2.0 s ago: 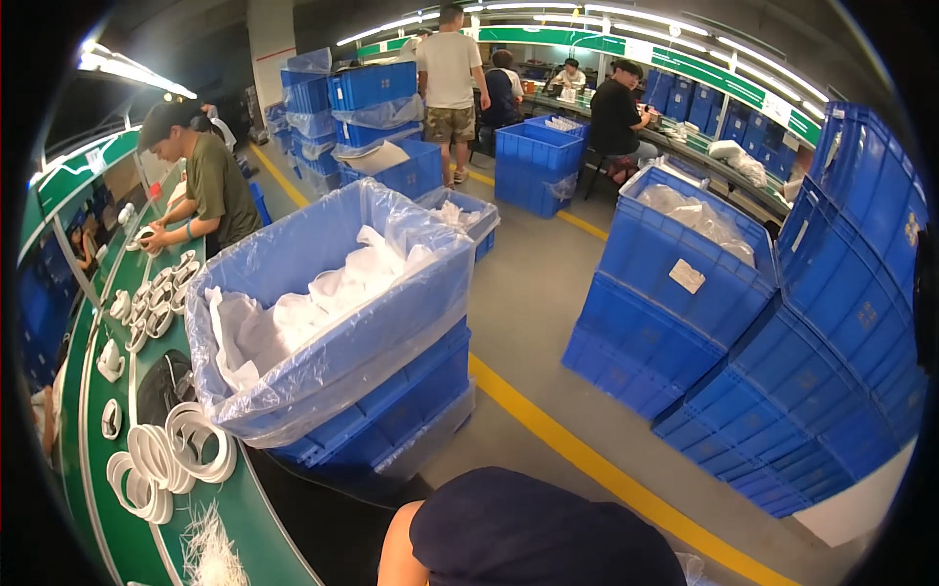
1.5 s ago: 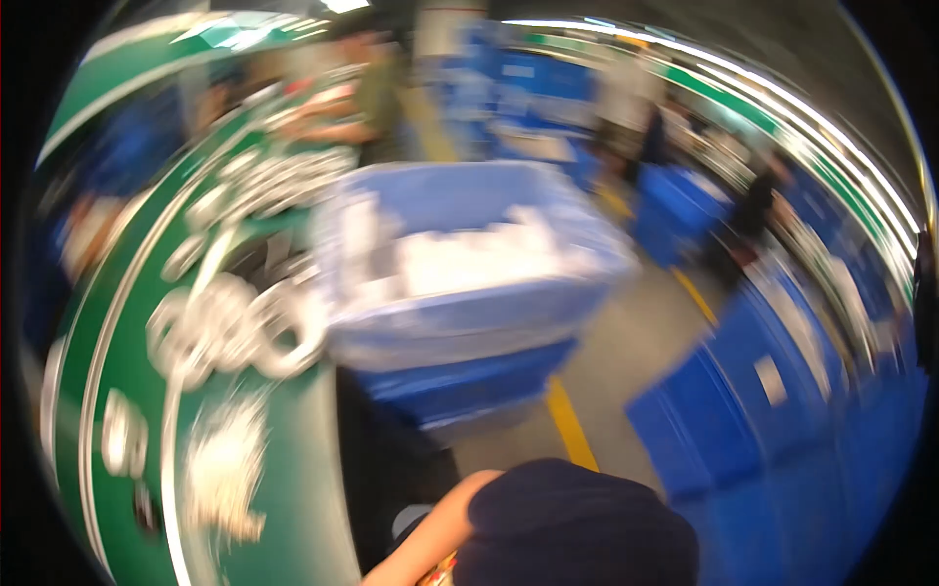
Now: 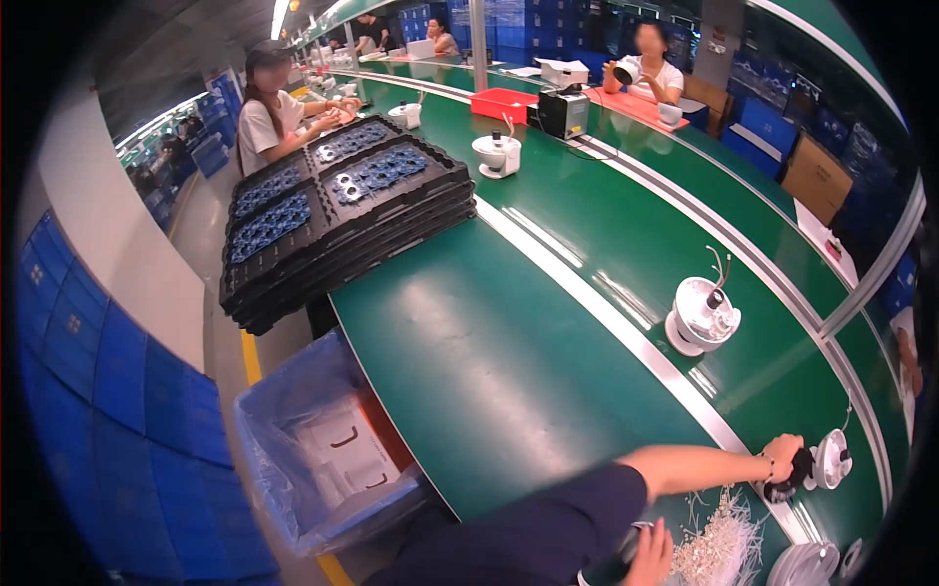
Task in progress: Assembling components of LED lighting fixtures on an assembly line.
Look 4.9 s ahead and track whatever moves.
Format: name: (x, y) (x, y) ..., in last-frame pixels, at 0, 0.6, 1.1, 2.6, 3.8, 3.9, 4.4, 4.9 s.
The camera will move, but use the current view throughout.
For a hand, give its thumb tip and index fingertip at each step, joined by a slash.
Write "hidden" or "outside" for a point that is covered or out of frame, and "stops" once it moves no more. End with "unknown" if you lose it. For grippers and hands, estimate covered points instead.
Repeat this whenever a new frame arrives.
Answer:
black round plastic disc with circuit board: (789, 473) (641, 475) (652, 478) (650, 479) (637, 470) stops
white plastic ring housing: (631, 545) (584, 549) (588, 565) (615, 552) (603, 546) (604, 546) hidden hidden
left hand: (786, 468)/(796, 453) (645, 467)/(662, 453) (642, 473)/(658, 456) (648, 472)/(661, 455) (649, 456)/(659, 447) stops
right hand: outside/(654, 532) outside/(600, 548) outside/(605, 560) outside/(642, 544) (552, 580)/(636, 532) (552, 579)/(636, 532) unknown

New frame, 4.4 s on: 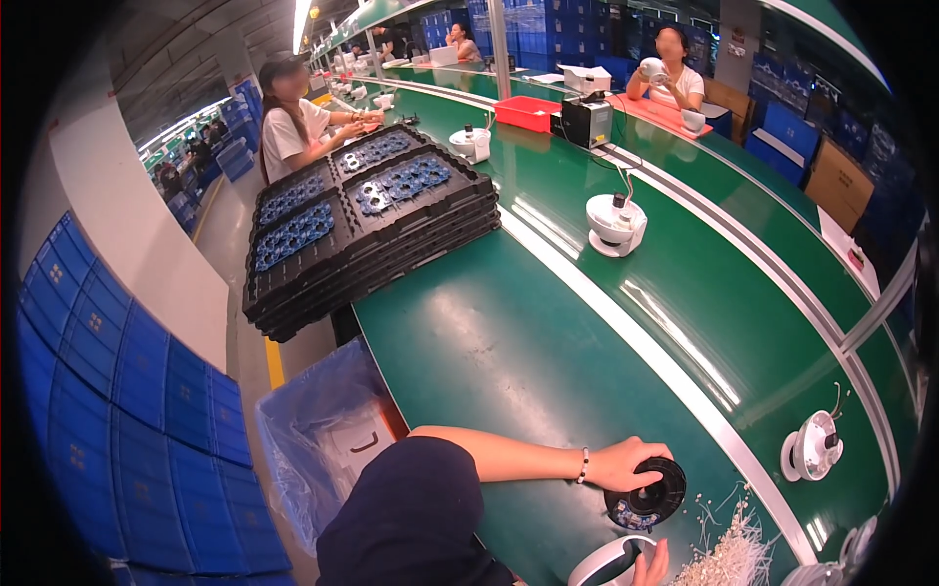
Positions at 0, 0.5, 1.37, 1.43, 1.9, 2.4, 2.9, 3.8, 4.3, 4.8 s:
black round plastic disc with circuit board: (646, 492) (641, 490) (637, 486) (638, 485) (637, 484) (637, 484) (637, 483) (643, 487) (695, 509) (673, 517)
white plastic ring housing: hidden hidden hidden hidden hidden (606, 556) (616, 555) (636, 552) (704, 521) (686, 530)

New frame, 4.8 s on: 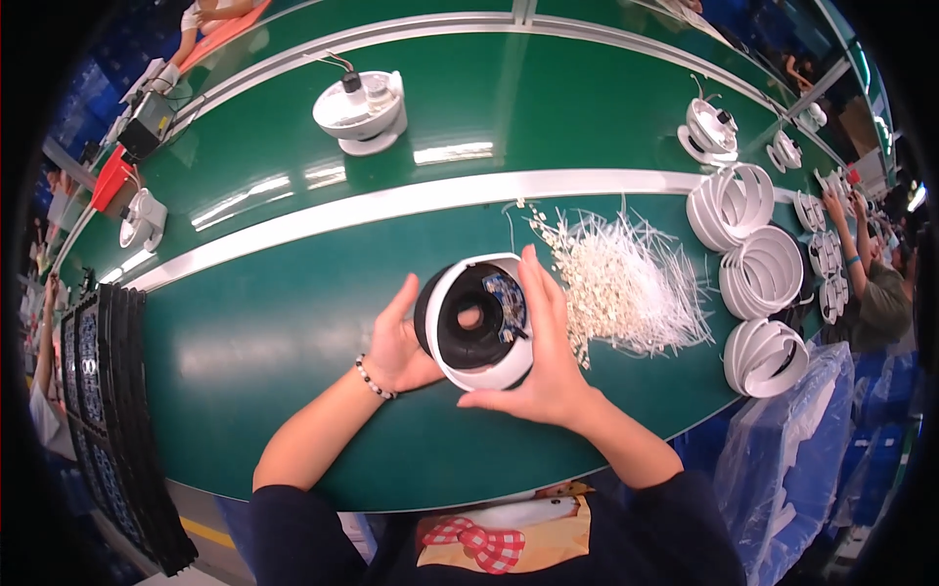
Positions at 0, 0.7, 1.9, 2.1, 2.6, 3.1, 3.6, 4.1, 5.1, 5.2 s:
black round plastic disc with circuit board: (469, 315) (463, 328) (458, 338) (475, 341) (466, 331) (473, 325) (505, 321) (499, 328) (114, 260) (123, 249)
white plastic ring housing: (481, 322) (484, 323) (461, 339) (477, 342) (470, 332) (475, 326) (509, 320) (502, 324) (113, 260) (123, 248)
left hand: (407, 270)/(484, 277) (408, 275)/(478, 281) (397, 268)/(486, 285) (411, 275)/(494, 290) (425, 292)/(483, 289) (434, 302)/(480, 286) (450, 273)/(504, 292) (432, 280)/(474, 278) (199, 215)/(192, 222) (201, 206)/(193, 217)
right hand: (466, 395)/(528, 258) (470, 396)/(530, 256) (473, 410)/(482, 266) (475, 410)/(495, 271) (451, 399)/(498, 273) (450, 387)/(501, 278) (508, 376)/(495, 371) (510, 392)/(513, 364) (489, 398)/(482, 368) (488, 400)/(480, 370)

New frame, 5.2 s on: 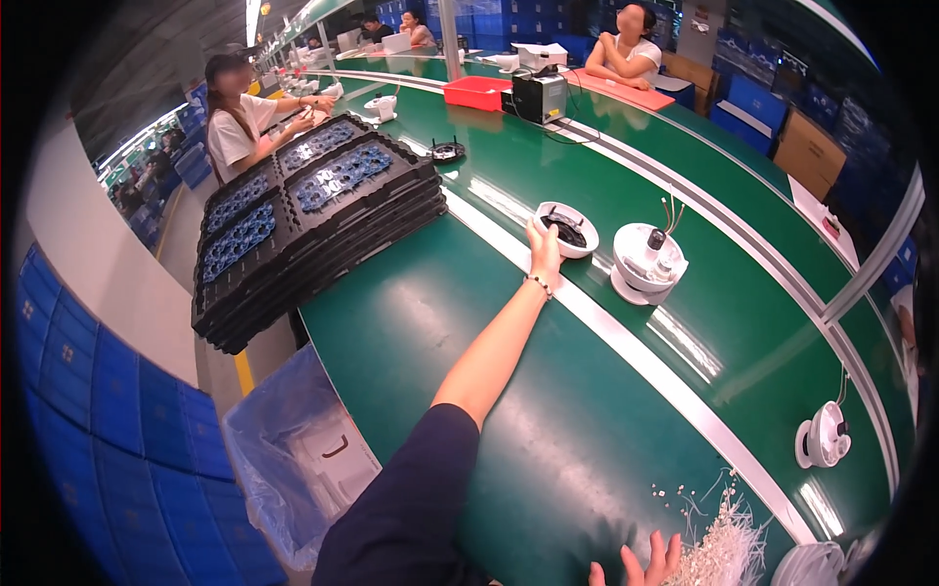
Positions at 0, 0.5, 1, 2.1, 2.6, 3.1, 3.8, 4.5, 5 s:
black round plastic disc with circuit board: (565, 231) (737, 376) stops
white plastic ring housing: (565, 230) (739, 374) stops
left hand: (551, 222)/(531, 216) (562, 228)/(545, 206) (531, 234)/(524, 224) (543, 248)/(540, 238) (543, 248)/(543, 238) (542, 248)/(544, 240) (534, 250)/(538, 241) (550, 249)/(555, 244) (550, 246)/(555, 242)
right hand: (601, 561)/(628, 545) (597, 561)/(622, 545) (545, 572)/(567, 541) (541, 574)/(564, 544) unknown

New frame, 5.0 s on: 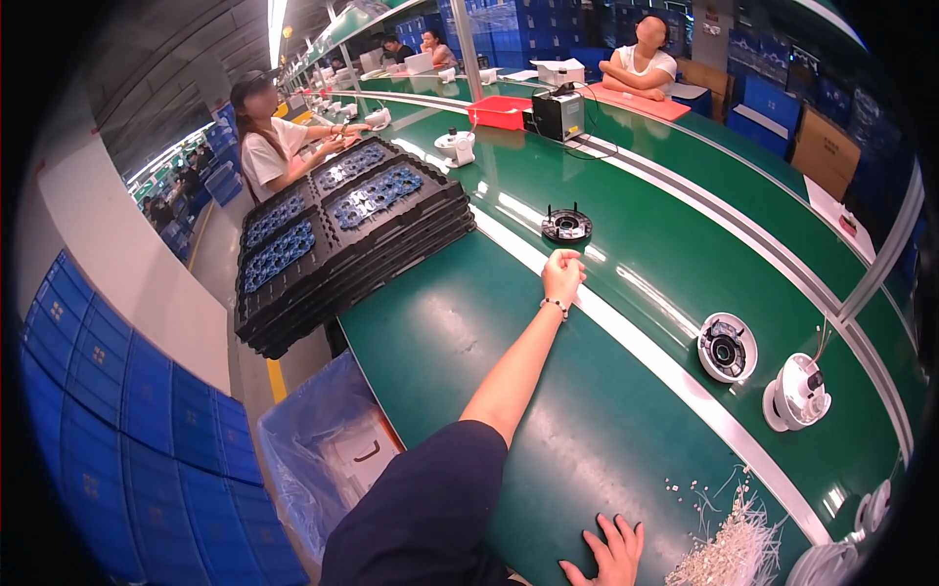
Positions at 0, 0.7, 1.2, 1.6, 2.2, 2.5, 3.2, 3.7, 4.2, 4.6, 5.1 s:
black round plastic disc with circuit board: (566, 227) (566, 227) (566, 227) (647, 264) (639, 277) (668, 290) (719, 384) (653, 346) (640, 374) (657, 400) (678, 424)
white plastic ring housing: hidden hidden hidden hidden hidden hidden (650, 515) (608, 495) (719, 423) (653, 409) (659, 428)
left hand: (572, 258)/(577, 254) (574, 257)/(579, 252) (578, 261)/(581, 257) (591, 236)/(591, 221) (597, 235)/(600, 234) (614, 247)/(621, 244) (638, 367)/(639, 326) (654, 379)/(654, 332) (648, 401)/(650, 358) (624, 355)/(667, 402) (633, 378)/(667, 408)
right hand: (569, 563)/(590, 533) (571, 560)/(592, 530) (573, 568)/(594, 542) (670, 581)/(689, 570) unknown

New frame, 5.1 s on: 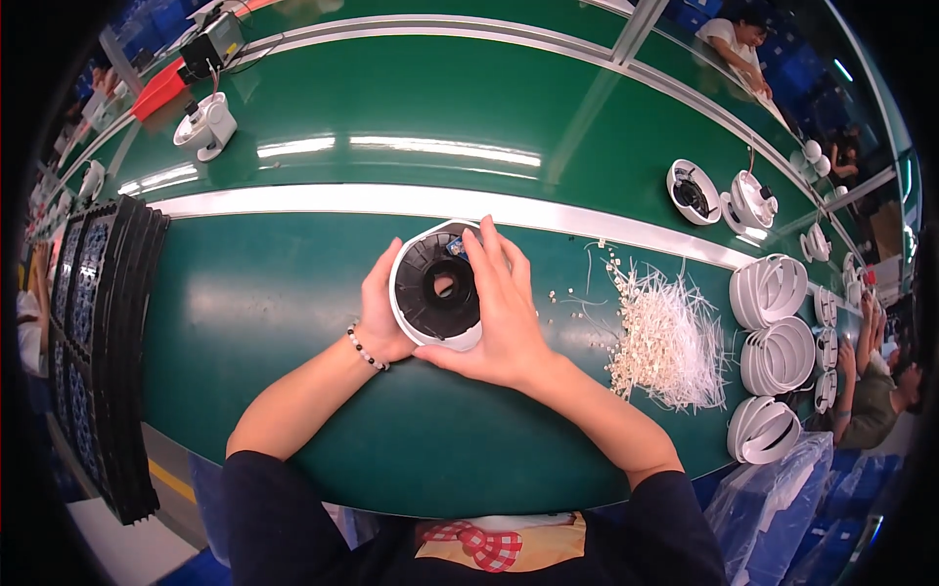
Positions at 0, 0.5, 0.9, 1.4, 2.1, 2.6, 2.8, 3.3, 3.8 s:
black round plastic disc with circuit board: (443, 284) (444, 291) (441, 306) (458, 170) (545, 99) stops
white plastic ring housing: (445, 286) (443, 291) (440, 307) (458, 170) (545, 98) stops
left hand: (392, 236)/(457, 239) (410, 249)/(463, 239) (417, 261)/(462, 247) (444, 137)/(472, 142) (171, 82)/(170, 70) (109, 279)/(94, 268) (107, 274)/(95, 269) (105, 279)/(98, 284) (57, 252)/(58, 259)
right hand: (429, 348)/(469, 231) (437, 348)/(488, 231) (425, 338)/(490, 236) (429, 452)/(407, 419) (429, 460)/(404, 421) (428, 455)/(412, 413) (428, 454)/(413, 412) (424, 452)/(413, 411) (424, 448)/(414, 409)

